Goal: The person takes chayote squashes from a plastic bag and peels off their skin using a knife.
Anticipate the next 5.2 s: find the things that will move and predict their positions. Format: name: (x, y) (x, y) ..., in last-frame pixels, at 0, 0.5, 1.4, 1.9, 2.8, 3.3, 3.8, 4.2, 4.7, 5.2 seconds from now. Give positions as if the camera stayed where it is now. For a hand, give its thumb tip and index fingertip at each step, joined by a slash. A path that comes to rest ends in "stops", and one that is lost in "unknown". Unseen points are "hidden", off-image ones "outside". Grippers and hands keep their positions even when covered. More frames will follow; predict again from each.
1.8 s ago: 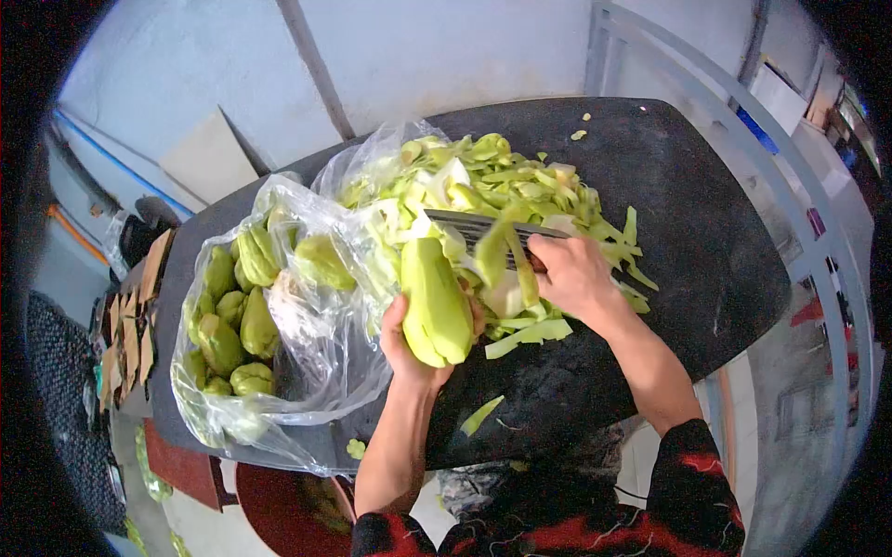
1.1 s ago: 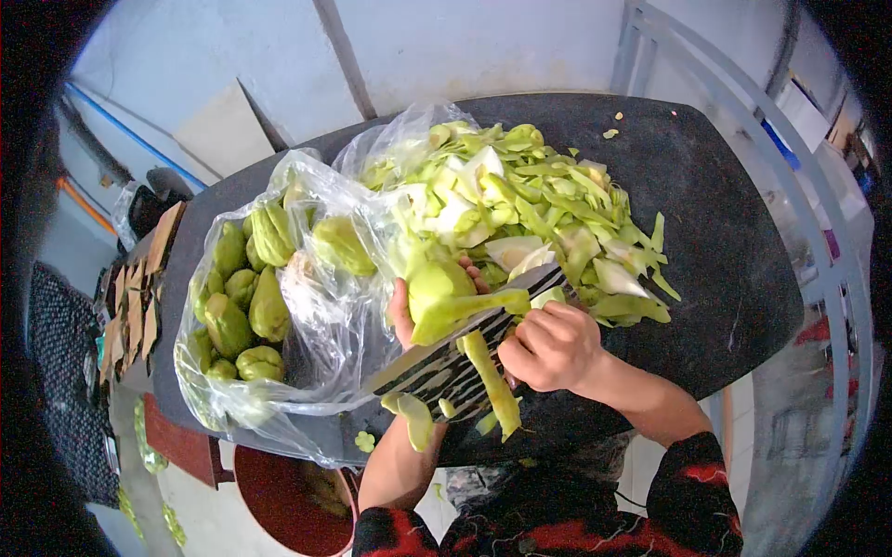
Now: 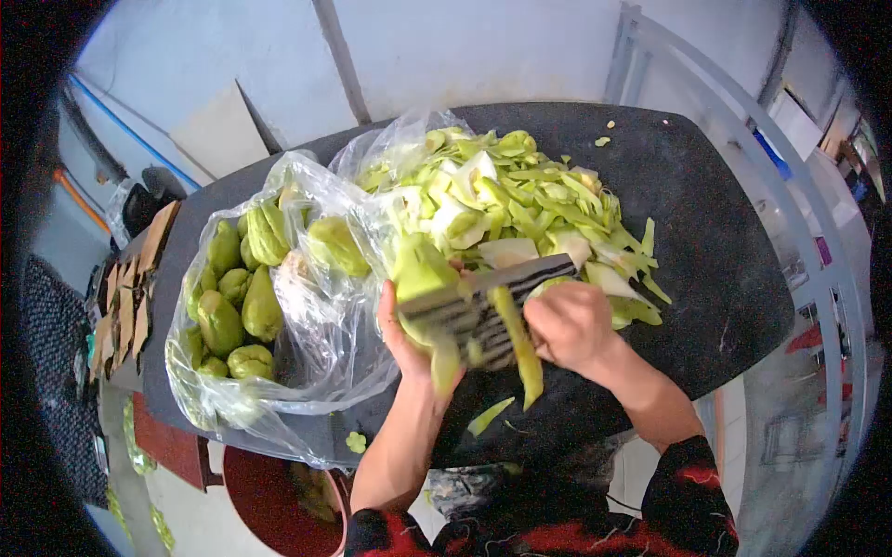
pale green chayote squash: (424, 278) (428, 288) (434, 297) (449, 304) (433, 284) (426, 286) (444, 302) (461, 304) (437, 283) (417, 285)
cleaver with black-striped blade: (485, 309) (463, 340) (492, 300) (508, 257) (470, 347) (491, 308) (506, 274) (525, 236) (479, 338) (492, 307)
left hand: (380, 285)/(433, 255) (380, 283)/(447, 260) (388, 290)/(439, 262) (404, 288)/(450, 259) (393, 275)/(452, 258) (391, 279)/(427, 256) (413, 289)/(435, 254) (432, 295)/(464, 255) (397, 274)/(454, 254) (383, 277)/(427, 248)
right hand: (525, 325)/(544, 322) (499, 344)/(520, 344) (528, 324)/(549, 316) (540, 289)/(552, 278) (505, 354)/(529, 351) (522, 330)/(542, 321) (533, 309)/(553, 299) (556, 272)/(564, 260) (518, 347)/(537, 343) (528, 325)/(546, 320)

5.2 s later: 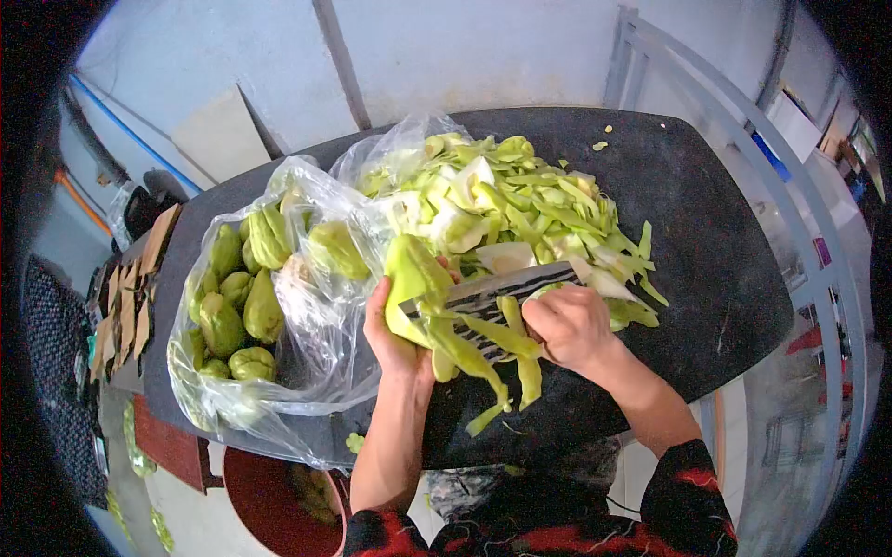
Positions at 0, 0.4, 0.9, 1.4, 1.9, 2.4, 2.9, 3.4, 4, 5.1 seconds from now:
pale green chayote squash: (415, 288) (425, 291) (448, 280) (443, 287) (440, 286) (423, 295) (451, 277) (429, 294) (427, 288) (438, 282)
cleaver with black-striped blade: (489, 309) (495, 304) (490, 314) (497, 302) (484, 332) (498, 296) (487, 313) (522, 246) (515, 259) (487, 317)
left hand: (382, 280)/(425, 252) (395, 283)/(431, 256) (416, 288)/(453, 266) (412, 286)/(453, 262) (400, 280)/(456, 260) (391, 283)/(428, 255) (416, 293)/(445, 272) (389, 283)/(437, 256) (379, 274)/(435, 254) (408, 282)/(438, 265)
right hand: (524, 327)/(542, 322) (523, 326)/(546, 318) (532, 340)/(545, 323) (529, 337)/(548, 319) (521, 342)/(535, 341) (525, 332)/(543, 314) (532, 334)/(541, 319) (559, 282)/(564, 269) (560, 291)/(566, 283) (527, 344)/(536, 327)

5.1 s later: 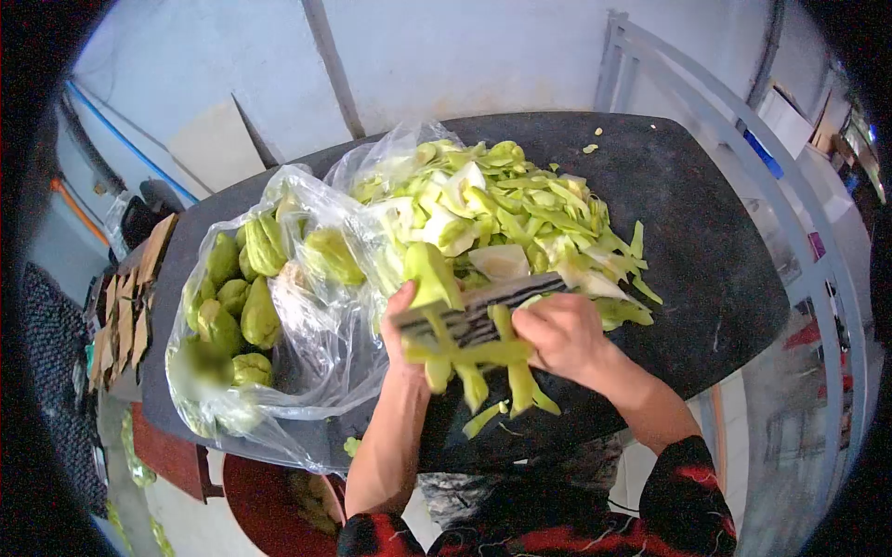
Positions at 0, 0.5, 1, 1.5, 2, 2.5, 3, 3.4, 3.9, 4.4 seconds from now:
pale green chayote squash: (431, 284) (445, 284) (445, 281) (436, 301) (437, 298) (439, 292) (448, 315) (424, 297) (429, 297) (421, 291)
cleaver with black-striped blade: (479, 317) (474, 329) (474, 327) (507, 259) (468, 345) (466, 343) (504, 261) (466, 346) (465, 347) (476, 329)
left hand: (401, 284)/(431, 268) (412, 295)/(454, 280) (413, 295)/(442, 283) (389, 279)/(437, 261) (398, 277)/(456, 275) (408, 281)/(460, 275) (405, 287)/(446, 273) (381, 279)/(433, 272) (384, 281)/(441, 275) (378, 280)/(419, 266)
right hand: (520, 343)/(528, 326) (519, 348)/(530, 336) (519, 348)/(534, 332) (544, 299)/(552, 285) (509, 353)/(523, 350) (512, 353)/(526, 345) (538, 299)/(545, 285) (509, 351)/(523, 348) (506, 354)/(519, 353) (518, 337)/(531, 334)

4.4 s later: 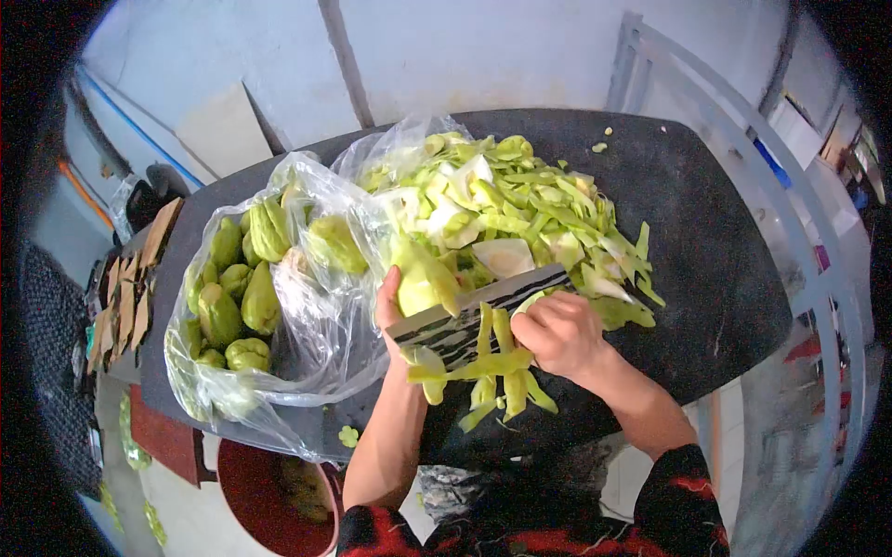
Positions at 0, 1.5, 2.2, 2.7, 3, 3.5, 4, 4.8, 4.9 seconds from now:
pale green chayote squash: (424, 281) (421, 283) (417, 288) (431, 283) (431, 291) (431, 277) (433, 275) (435, 283) (441, 294)
cleaver with black-striped blade: (477, 322) (477, 319) (489, 304) (474, 337) (506, 272) (476, 323) (482, 314) (489, 303) (500, 286)
left hand: (380, 268)/(423, 256) (386, 269)/(422, 256) (385, 264)/(420, 254) (397, 265)/(440, 252) (397, 270)/(443, 260) (396, 270)/(442, 253) (401, 268)/(442, 254) (404, 269)/(442, 257) (409, 273)/(443, 262)
right hand: (519, 332)/(532, 329) (518, 333)/(530, 327) (532, 315)/(540, 317) (519, 344)/(531, 337) (539, 302)/(551, 293) (516, 341)/(530, 332) (526, 331)/(539, 320) (533, 329)/(545, 314) (543, 311)/(552, 293)

